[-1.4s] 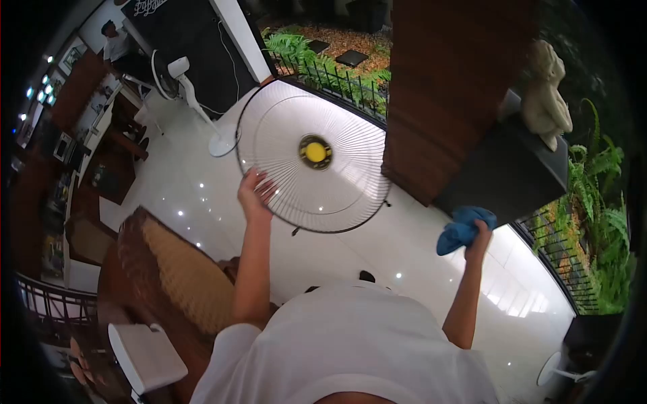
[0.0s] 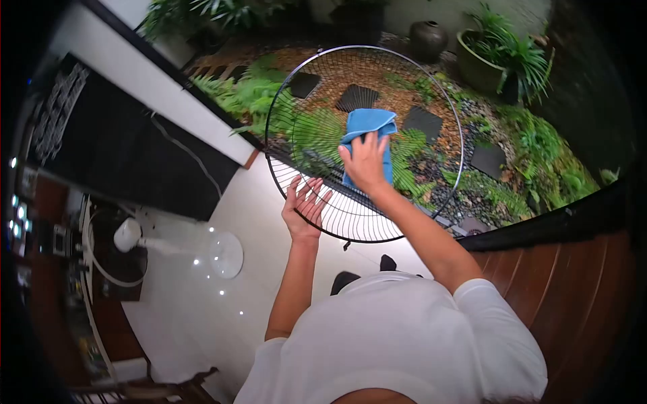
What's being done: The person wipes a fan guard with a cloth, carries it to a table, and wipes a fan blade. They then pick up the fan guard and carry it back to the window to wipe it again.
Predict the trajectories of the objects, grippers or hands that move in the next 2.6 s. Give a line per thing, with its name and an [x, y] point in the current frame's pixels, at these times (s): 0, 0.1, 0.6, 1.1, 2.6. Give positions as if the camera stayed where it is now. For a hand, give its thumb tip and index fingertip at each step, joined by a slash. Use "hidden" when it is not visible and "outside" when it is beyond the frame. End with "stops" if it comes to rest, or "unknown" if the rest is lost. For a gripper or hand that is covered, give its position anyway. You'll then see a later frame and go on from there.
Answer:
round wire fan guard with yellow hub: [365, 142] [386, 124] [419, 50] [424, 58] [438, 38]
blue cloth: [368, 141] [372, 130] [411, 21] [409, 63] [460, 19]
left hand: [286, 184]/[300, 175] [310, 156]/[323, 150] [352, 59]/[363, 59] [368, 58]/[377, 62] [364, 46]/[376, 36]
right hand: [341, 146]/[354, 133] [348, 138]/[351, 128] [422, 21]/[416, 14] [415, 63]/[409, 58] [461, 23]/[453, 17]

